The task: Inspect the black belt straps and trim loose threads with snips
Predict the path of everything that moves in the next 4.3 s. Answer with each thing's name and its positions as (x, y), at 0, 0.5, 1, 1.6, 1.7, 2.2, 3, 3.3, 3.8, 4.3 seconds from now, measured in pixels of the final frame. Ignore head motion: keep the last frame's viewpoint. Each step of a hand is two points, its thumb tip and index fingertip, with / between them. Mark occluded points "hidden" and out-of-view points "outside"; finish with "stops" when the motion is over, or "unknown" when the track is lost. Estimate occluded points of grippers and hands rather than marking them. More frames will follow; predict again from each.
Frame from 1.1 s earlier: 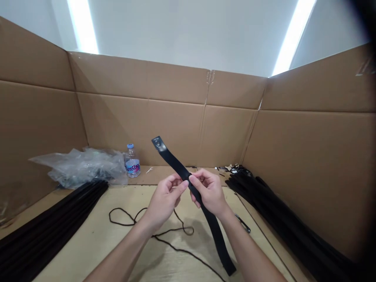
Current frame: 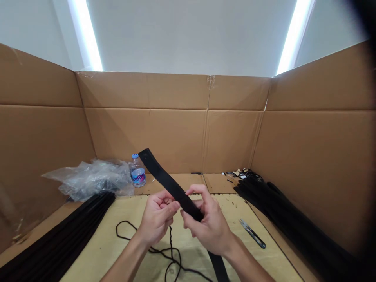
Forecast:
curved black strap: (195, 213) (198, 212) (194, 209) (189, 218) (189, 217) (187, 220) (184, 212) (185, 218) (188, 219) (184, 219)
long dark cord: (170, 252) (173, 254) (170, 257) (164, 258) (165, 258) (161, 256) stops
left hand: (181, 202)/(181, 199) (183, 202)/(180, 206) (179, 193)/(169, 201) (182, 208)/(177, 203) (182, 208)/(174, 205) (177, 200)/(166, 198) (178, 208)/(167, 199) (181, 212)/(174, 202) (179, 203)/(168, 204) (178, 204)/(171, 198)
right hand: (184, 213)/(186, 197) (185, 214)/(188, 196) (189, 202)/(185, 198) (181, 233)/(187, 210) (180, 232)/(188, 209) (181, 207)/(177, 193) (180, 212)/(180, 201) (176, 233)/(184, 214) (183, 199)/(187, 211) (174, 216)/(174, 204)

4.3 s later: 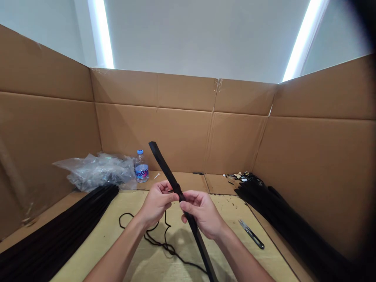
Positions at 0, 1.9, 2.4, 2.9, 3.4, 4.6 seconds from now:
curved black strap: (188, 211) (209, 205) (207, 202) (207, 209) (203, 211) (199, 211)
long dark cord: (165, 245) (184, 246) (183, 245) (182, 247) (174, 246) (171, 247)
right hand: (179, 207)/(178, 197) (202, 178)/(199, 181) (201, 180)/(199, 183) (200, 181)/(197, 185) (195, 185)/(192, 189) (192, 186)/(192, 194)

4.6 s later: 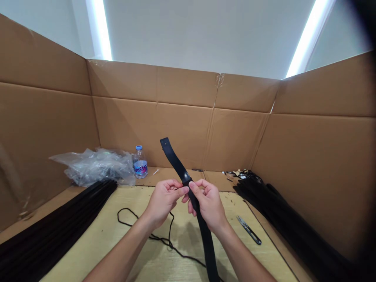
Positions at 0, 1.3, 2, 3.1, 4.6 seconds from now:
curved black strap: (197, 207) (193, 206) (191, 209) (192, 205) (189, 209)
long dark cord: (168, 242) (163, 243) (160, 240) (155, 238) (155, 238)
left hand: (190, 188)/(182, 191) (186, 188)/(175, 190) (182, 187)/(172, 190) (183, 187)/(171, 190) (181, 191)/(169, 191)
right hand: (191, 182)/(191, 190) (189, 184)/(192, 197) (182, 194)/(189, 194) (190, 183)/(191, 196) (182, 199)/(188, 197)

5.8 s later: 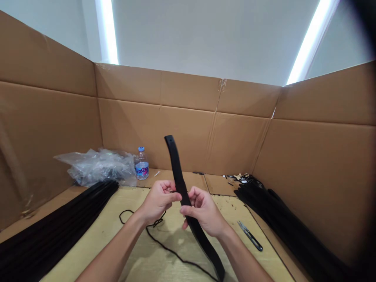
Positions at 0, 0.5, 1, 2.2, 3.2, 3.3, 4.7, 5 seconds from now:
curved black strap: (187, 208) (188, 208) (185, 199) (194, 205) (191, 208) (192, 208) (194, 212) (194, 229)
long dark cord: (154, 237) (154, 236) (156, 237) (156, 239) (156, 243) (156, 243) (162, 247) (170, 251)
left hand: (185, 198)/(177, 194) (185, 195)/(177, 190) (184, 196)/(172, 190) (187, 192)/(183, 193) (186, 192)/(182, 194) (187, 190)/(183, 192) (183, 192)/(178, 200) (183, 208)/(178, 217)
right hand: (180, 210)/(187, 202) (182, 201)/(181, 191) (184, 200)/(182, 191) (194, 186)/(190, 199) (187, 195)/(190, 200) (191, 189)/(190, 201) (191, 190)/(192, 201) (190, 223)/(187, 212)

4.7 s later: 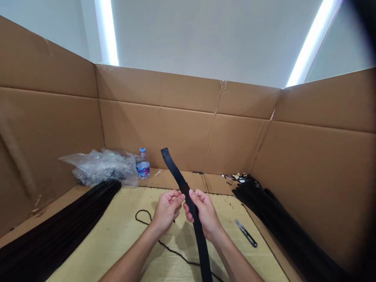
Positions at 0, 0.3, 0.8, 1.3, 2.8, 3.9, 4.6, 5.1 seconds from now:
curved black strap: (194, 212) (194, 228) (194, 240) (190, 237) (194, 238) (195, 241) (189, 235) (191, 239)
long dark cord: (164, 244) (172, 248) (159, 225) (177, 245) (180, 247) (173, 270) (170, 260) (174, 266)
left hand: (184, 194)/(179, 201) (184, 208)/(179, 216) (187, 225)/(182, 235) (186, 222)/(180, 232) (183, 216)/(174, 234) (186, 220)/(180, 239) (187, 221)/(183, 237) (187, 224)/(182, 241)
right hand: (191, 192)/(192, 202) (190, 223)/(188, 212) (192, 243)/(195, 238) (191, 247)/(188, 225) (197, 227)/(194, 232) (195, 232)/(195, 233) (190, 239)/(188, 232) (191, 237)/(189, 231)

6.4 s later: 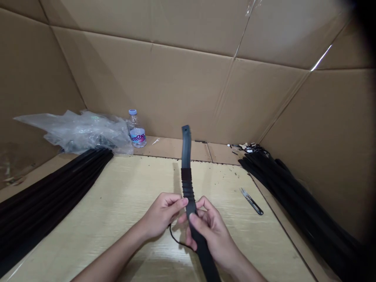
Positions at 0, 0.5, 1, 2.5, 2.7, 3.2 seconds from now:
curved black strap: (191, 207) (194, 208) (195, 207) (188, 198) (188, 200) (197, 207)
long dark cord: (175, 238) (178, 240) (179, 241) hidden (177, 244) (178, 252)
right hand: (192, 213)/(193, 213) (193, 211)/(196, 210) (188, 227)/(197, 209) (194, 216)/(194, 205) (185, 228)/(190, 211) (198, 202)/(200, 218)

